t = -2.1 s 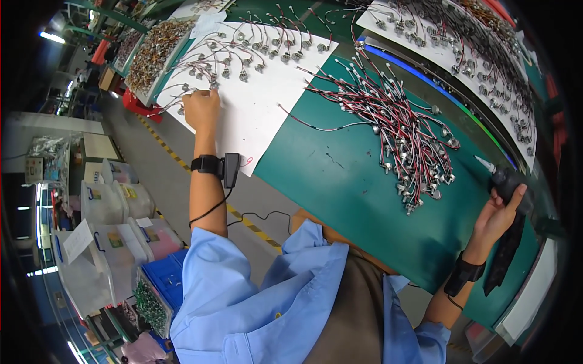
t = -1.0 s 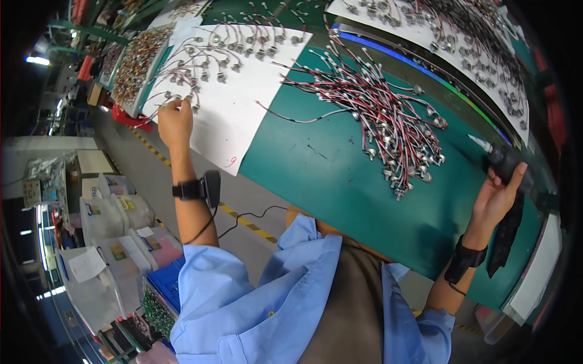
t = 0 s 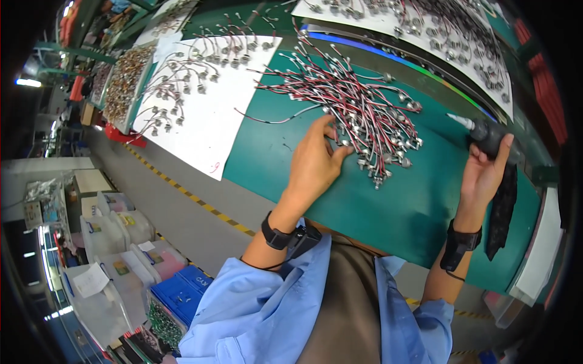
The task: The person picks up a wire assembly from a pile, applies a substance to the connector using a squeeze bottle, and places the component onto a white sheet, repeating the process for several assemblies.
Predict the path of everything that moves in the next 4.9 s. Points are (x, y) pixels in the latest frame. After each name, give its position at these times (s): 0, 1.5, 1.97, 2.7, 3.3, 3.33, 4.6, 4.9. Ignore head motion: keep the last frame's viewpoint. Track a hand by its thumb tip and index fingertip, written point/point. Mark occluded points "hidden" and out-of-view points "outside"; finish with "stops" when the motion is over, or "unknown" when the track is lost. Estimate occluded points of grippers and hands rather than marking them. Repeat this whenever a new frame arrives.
black squeeze bottle: (492, 138) (487, 162) (481, 172) (474, 173) (475, 182) stops
wired potentiometer assembly: (342, 142) (387, 125) (391, 131) stops
left hand: (345, 147)/(333, 127) (382, 129)/(386, 117) (385, 135)/(389, 122) (385, 136)/(390, 125) stops
right hand: (511, 140)/(501, 133) (507, 180)/(501, 141) (480, 195)/(497, 146) (458, 217)/(493, 150) (457, 231)/(500, 162) (457, 231)/(500, 162) (448, 231)/(498, 157) (451, 236)/(500, 161)

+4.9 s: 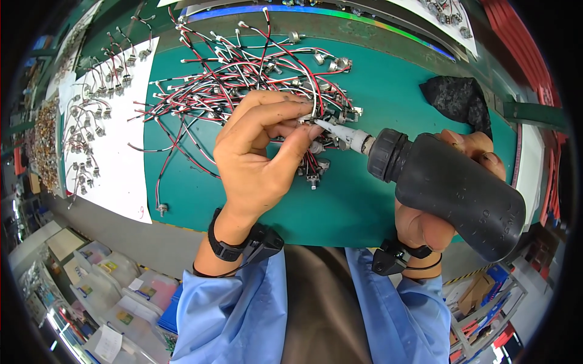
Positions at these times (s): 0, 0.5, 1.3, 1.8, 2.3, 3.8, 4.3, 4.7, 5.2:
black squeeze bottle: (453, 189) (453, 189) (457, 188) (460, 187) (473, 103) (470, 94) (464, 90) (468, 89) (468, 111)
wired potentiometer assembly: (309, 120) (310, 121) (312, 121) (311, 118) (272, 113) hidden hidden hidden hidden
wired potentiometer assembly: hidden hidden hidden hidden hidden (232, 135) (227, 132) (38, 192) (274, 99)
left hand: (308, 131)/(305, 109) (304, 131)/(305, 108) (305, 132)/(304, 107) (304, 129)/(306, 104) (253, 123)/(254, 96) (218, 167)/(202, 157) (228, 134)/(221, 130) (33, 194)/(31, 152) (272, 102)/(272, 82)

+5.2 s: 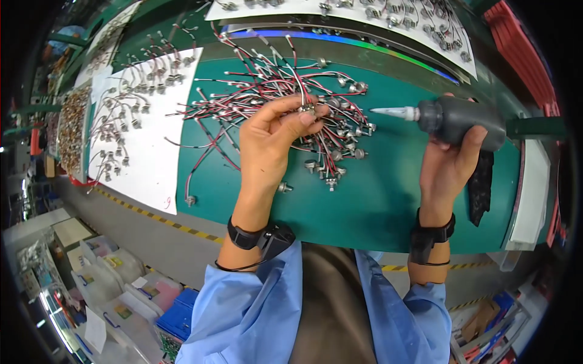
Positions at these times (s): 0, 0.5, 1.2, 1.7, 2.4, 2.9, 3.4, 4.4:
black squeeze bottle: (460, 123) (449, 160) (447, 164) (445, 166) (442, 164) (443, 167) (442, 167) (442, 143)
wired potentiometer assembly: (306, 111) (331, 127) (330, 128) (331, 128) (332, 129) (332, 129) (333, 130) (328, 127)
left hand: (304, 113)/(305, 98) (324, 136)/(326, 117) (325, 138)/(329, 119) unknown
right hand: (488, 137)/(470, 104) (447, 198)/(467, 121) unknown

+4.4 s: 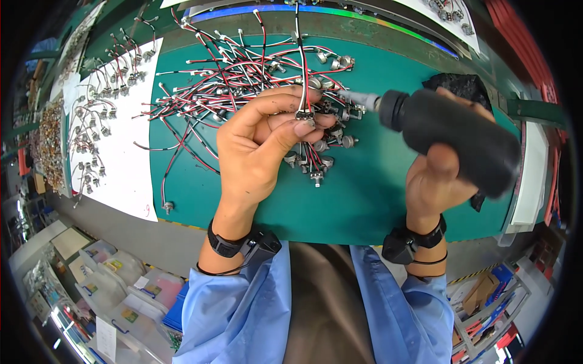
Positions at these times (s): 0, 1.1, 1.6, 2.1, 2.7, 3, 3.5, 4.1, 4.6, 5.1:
black squeeze bottle: (454, 136) (457, 99) (459, 102) (469, 97) (451, 83) (451, 85) (465, 90) (482, 96) (481, 145) (476, 169)
wired potentiometer assembly: (304, 116) (107, 115) (120, 108) (108, 118) (108, 118) hidden hidden hidden hidden hidden
wired potentiometer assembly: (168, 207) (168, 207) (168, 207) (168, 207) (167, 206) (161, 210) (62, 262) (239, 73) (335, 109) (341, 119)
left hand: (303, 124)/(306, 101) (104, 104)/(98, 101) (120, 111)/(115, 106) (155, 176)/(144, 166) (176, 203)/(162, 198) (162, 204)/(153, 200) (75, 271)/(50, 255) (253, 77)/(232, 52) (327, 115)/(334, 96) (335, 125)/(342, 107)
right hand: (438, 179)/(478, 103) (476, 99)/(460, 97) (477, 102)/(461, 96) (495, 100)/(477, 91) (472, 79)/(457, 76) (468, 77)/(452, 81) (475, 79)/(457, 79) (501, 100)/(483, 90) (508, 177)/(496, 112) (481, 217)/(495, 122)

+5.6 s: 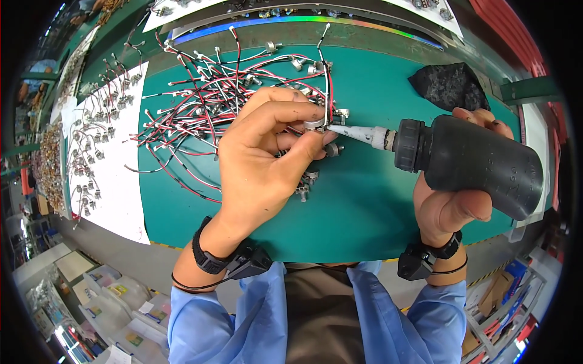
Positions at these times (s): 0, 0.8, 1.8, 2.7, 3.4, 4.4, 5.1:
black squeeze bottle: (475, 162) (479, 165) (474, 166) (475, 169) (475, 173) (486, 120) (474, 103)
wired potentiometer assembly: (318, 126) (315, 124) (320, 126) (320, 126) (321, 126) (314, 117) (309, 112)
left hand: (316, 133)/(320, 114) (314, 132)/(318, 113) (314, 137)/(321, 114) (316, 136)/(320, 113) (319, 136)/(321, 113) (311, 128)/(312, 103) (301, 127)/(302, 99)
right hand: (479, 219)/(491, 104) (482, 221)/(497, 107) (455, 245)/(493, 120) (459, 252)/(498, 127) (450, 246)/(504, 141) (506, 136)/(492, 92) (507, 114)/(485, 82)

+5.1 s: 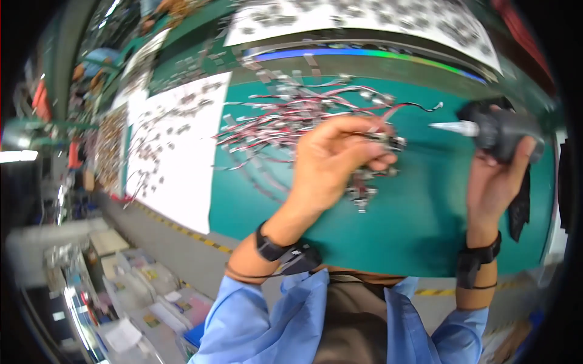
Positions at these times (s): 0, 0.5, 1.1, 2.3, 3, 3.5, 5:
black squeeze bottle: (506, 136) (496, 122) (493, 122) (494, 122) (494, 121) (511, 152) (504, 195)
wired potentiometer assembly: (378, 136) (150, 124) (191, 127) hidden hidden hidden hidden
wired potentiometer assembly: hidden (316, 209) (316, 209) (316, 209) (168, 212) (383, 135) (389, 146)
left hand: (371, 147)/(374, 126) (155, 127)/(149, 122) (201, 125)/(194, 121) (290, 207)/(276, 197) (193, 209)/(175, 176) (382, 136)/(383, 122) (395, 156)/(396, 135)
right hand: (531, 144)/(515, 115) (517, 120)/(502, 114) (514, 116)/(498, 114) (512, 116)/(499, 117) (510, 111)/(497, 116) (535, 169)/(516, 123) (493, 254)/(526, 154)

